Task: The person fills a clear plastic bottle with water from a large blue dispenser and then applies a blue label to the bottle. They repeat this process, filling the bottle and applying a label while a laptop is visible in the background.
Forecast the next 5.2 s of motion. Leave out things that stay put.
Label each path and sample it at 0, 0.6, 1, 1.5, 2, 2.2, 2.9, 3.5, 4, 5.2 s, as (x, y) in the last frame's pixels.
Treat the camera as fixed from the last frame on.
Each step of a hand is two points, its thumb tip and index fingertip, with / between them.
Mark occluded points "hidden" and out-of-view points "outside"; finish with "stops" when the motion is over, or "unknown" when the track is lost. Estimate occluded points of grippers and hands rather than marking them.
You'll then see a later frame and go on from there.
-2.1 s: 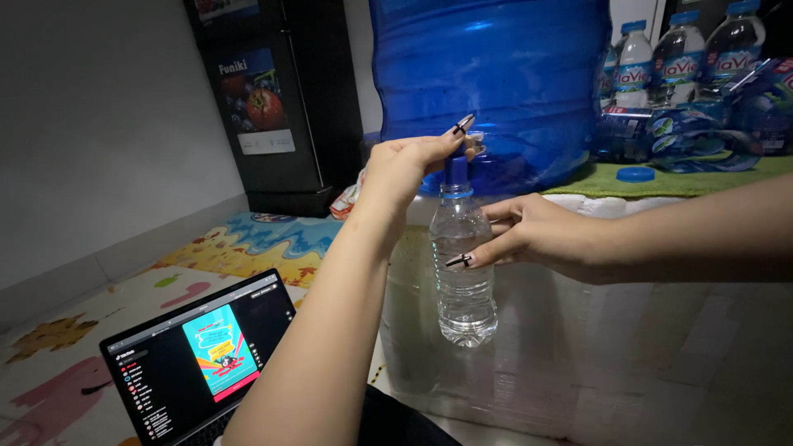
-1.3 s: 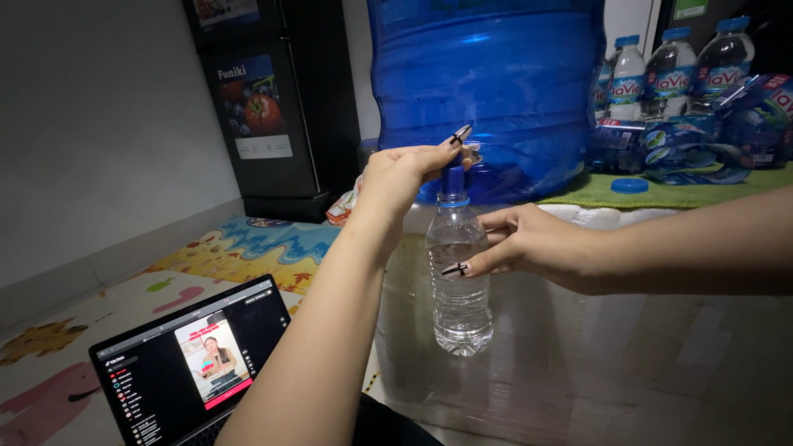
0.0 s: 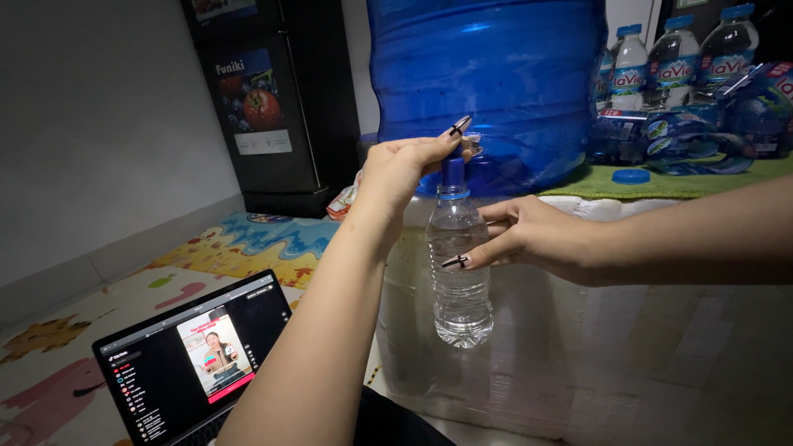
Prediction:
clear plastic bottle: (458, 268) (459, 267) (459, 267) (458, 267) (458, 268) (457, 270) (616, 280) (760, 247) (739, 241) (712, 242)
blue bottle cap: (631, 176) (631, 176) (631, 176) (631, 176) (631, 176) (631, 176) (631, 176) (689, 163) (779, 117) (750, 115)
left hand: (472, 130)/(463, 135) (468, 133)/(461, 138) (469, 131)/(462, 139) (473, 129)/(466, 135) (471, 132)/(463, 140) (466, 137)/(460, 144) (664, 82)/(666, 72) (665, 175)/(673, 152) outside/(774, 110) outside/(736, 101)
right hand: (455, 270)/(445, 227) (452, 271)/(442, 227) (452, 271)/(442, 226) (457, 269)/(444, 227) (456, 269)/(444, 230) (456, 269)/(445, 230) (614, 278)/(626, 241) (763, 235)/(747, 197) (765, 229)/(723, 193) (717, 225)/(701, 188)

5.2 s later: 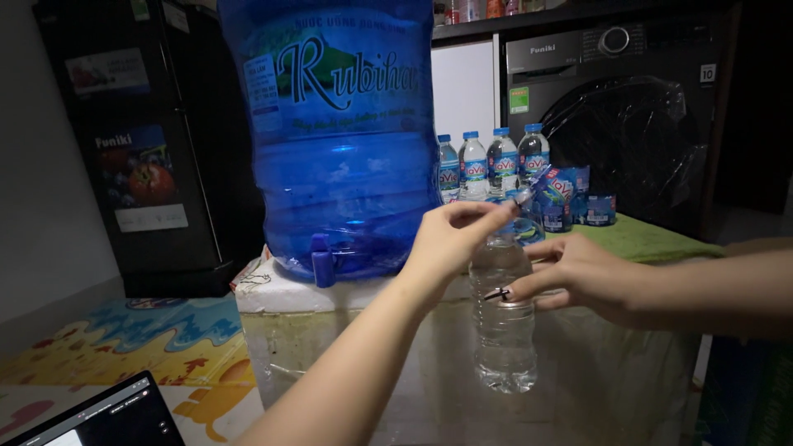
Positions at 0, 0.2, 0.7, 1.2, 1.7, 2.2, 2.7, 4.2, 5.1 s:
clear plastic bottle: (503, 307) (508, 307) (559, 294) (616, 238) (636, 255) (604, 200) (585, 182) (579, 179) (579, 179)
blue bottle cap: (499, 223) (502, 223) (559, 203) (630, 154) (641, 175) (617, 124) (592, 116) (582, 116) (582, 116)
blue plastic label: hidden hidden hidden hidden (512, 192) (524, 136) (518, 179) (546, 252) (540, 228)
left hand: (518, 207)/(501, 209) (517, 211)/(504, 222) (549, 194)/(588, 202) (530, 145)/(541, 143) (510, 192)/(525, 179) (524, 131)/(522, 103) (511, 166)/(508, 136) (536, 228)/(541, 227) (520, 202)/(522, 205)
right hand: (496, 297)/(498, 265) (499, 296)/(505, 263) (578, 280)/(545, 258) (637, 224)/(612, 215) (653, 243)/(625, 226) (606, 189)/(609, 173) (582, 175)/(591, 154) (576, 223)/(563, 225) (578, 211)/(566, 220)

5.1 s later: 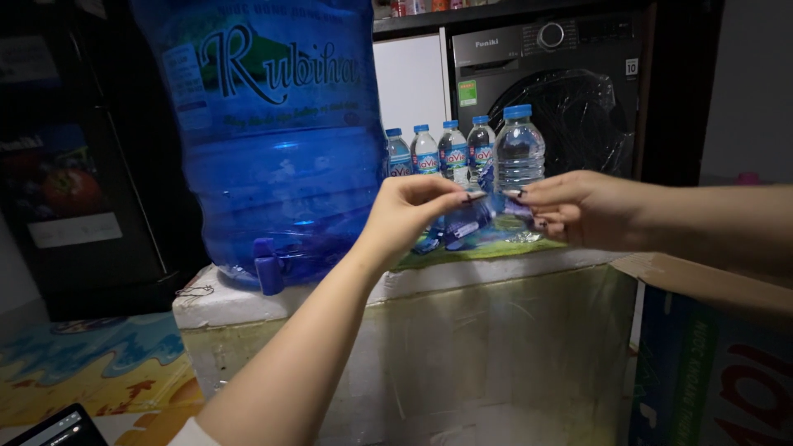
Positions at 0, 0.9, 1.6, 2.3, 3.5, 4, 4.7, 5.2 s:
clear plastic bottle: (519, 173) (523, 174) (489, 185) (450, 246) (454, 258) (470, 256) (467, 262) (464, 243)
blue bottle cap: (517, 111) (523, 110) (460, 111) (427, 170) (425, 184) (446, 180) (441, 185) (432, 169)
blue plastic label: (488, 221) (631, 149) (605, 178) (544, 224) (527, 257) (519, 257) (481, 240) (472, 221)
left hand: (465, 197)/(466, 199) (549, 165)/(485, 130) (515, 168)/(505, 163) (464, 214)/(471, 231) (483, 253)/(477, 231) (468, 217)/(483, 221) (456, 225)/(490, 235) (456, 209)/(470, 212)
right hand: (520, 202)/(510, 212) (627, 114)/(612, 107) (600, 115)/(570, 107) (550, 156)/(520, 147) (521, 200)/(501, 194) (506, 215)/(488, 213) (505, 222)/(496, 194) (495, 200)/(495, 226)

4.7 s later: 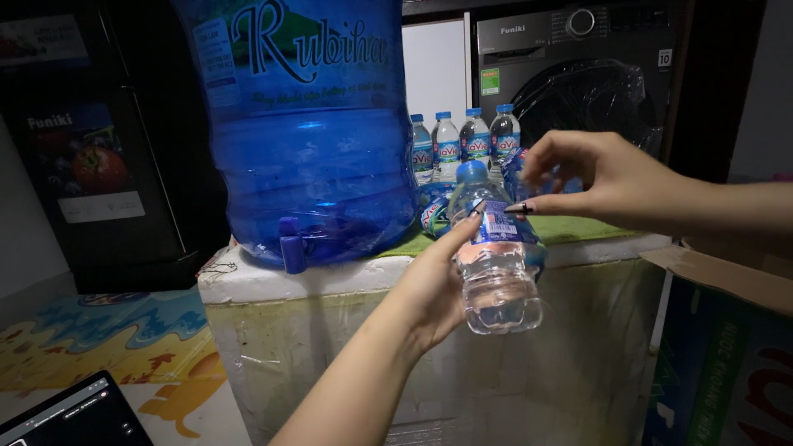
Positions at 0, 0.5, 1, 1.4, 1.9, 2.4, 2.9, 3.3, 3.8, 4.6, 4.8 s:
clear plastic bottle: (491, 250) (489, 231) (500, 223) (510, 217) (525, 218) (534, 217) (539, 235) (531, 262) (521, 284) (508, 293) (506, 293)
blue bottle cap: (471, 171) (462, 154) (474, 143) (488, 132) (507, 128) (511, 130) (502, 147) (487, 173) (476, 196) (472, 207) (469, 208)
blue plastic label: (506, 229) (497, 210) (508, 199) (516, 194) (530, 193) (497, 207) (478, 215) (493, 236) (503, 255) (494, 263) (491, 263)
left hand: (481, 213)/(514, 225) (483, 198)/(495, 201) (493, 185)/(509, 181) (508, 186)/(502, 187) (519, 186)/(523, 187) (463, 178)/(458, 184) (439, 246)/(448, 194) (440, 230)/(449, 222) (469, 236)/(475, 230) (455, 249)/(460, 237) (452, 249)/(458, 239)
right hand: (530, 212)/(522, 184) (523, 189)/(520, 216) (521, 201)/(499, 223) (534, 194)/(497, 204) (545, 199)/(512, 213) (563, 191)/(527, 200) (569, 199)/(517, 217) (555, 229)/(518, 242) (537, 255)/(496, 269) (526, 264)/(539, 267) (521, 265)/(536, 268)

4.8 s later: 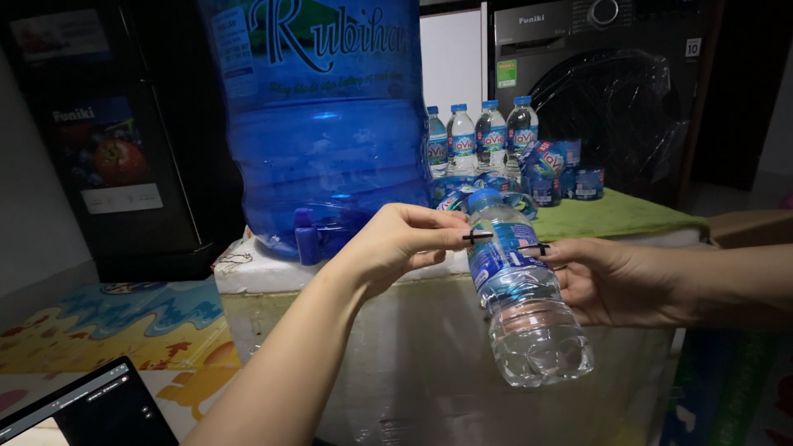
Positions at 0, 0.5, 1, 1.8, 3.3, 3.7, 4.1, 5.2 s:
clear plastic bottle: (522, 289) (527, 299) (522, 299) (510, 280) (513, 282) (516, 278) (507, 273) (574, 149)
blue bottle cap: (484, 201) (487, 207) (491, 208) (495, 195) (495, 196) (498, 189) (490, 187) (551, 62)
blue plastic label: (507, 258) (511, 266) (511, 270) (506, 257) (508, 257) (512, 261) (502, 252) (572, 138)
left hand: (467, 242)/(472, 232) (477, 243)/(480, 236) (486, 245)/(486, 237) (502, 235)/(473, 210) (516, 219)/(525, 216) (528, 240)/(532, 227) (510, 219)/(522, 218) (587, 67)/(552, 62)
right hand: (538, 260)/(553, 263) (534, 257)/(499, 263) (532, 258)/(499, 261) (528, 253)/(504, 263) (503, 270)/(491, 277) (507, 272)/(490, 273) (508, 279)/(489, 270) (531, 211)/(544, 185)

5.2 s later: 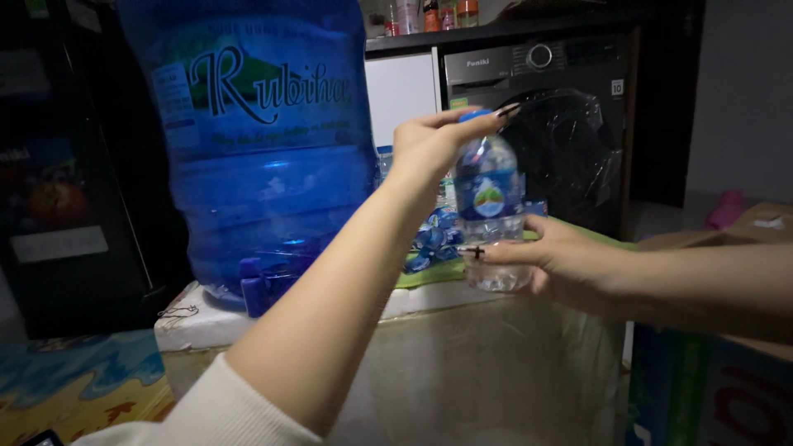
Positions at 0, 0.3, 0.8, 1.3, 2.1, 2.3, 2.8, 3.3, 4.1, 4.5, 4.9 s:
clear plastic bottle: (491, 204) (524, 169) (506, 158) (462, 136) (421, 130) (421, 149) (414, 175) stops
blue bottle cap: (476, 118) (525, 77) (485, 85) (458, 72) (418, 84) (419, 109) (410, 142) stops
blue plastic label: (488, 195) (524, 162) (502, 143) (463, 133) (422, 128) (422, 149) (416, 179) stops
open cardboard box: (716, 353) (716, 353) (716, 353) (716, 353) (716, 353) (716, 353) (716, 353) (716, 353) (778, 372) outside outside
left hand: (509, 121)/(482, 113) (532, 91)/(504, 125) (516, 172)/(508, 166) (484, 157)/(442, 139) (430, 168)/(402, 157) (427, 169)/(433, 169) (436, 200)/(436, 208) (455, 178)/(458, 181) (650, 273)/(633, 266) (761, 183)/(759, 174) (752, 112)/(766, 94)
right hand: (471, 252)/(486, 223) (518, 210)/(513, 203) (529, 186)/(499, 190) (457, 92)/(479, 106) (425, 97)/(428, 97) (418, 119)/(423, 123) (412, 150)/(414, 151) (451, 142)/(449, 131) outside outside (779, 267)/(791, 232)

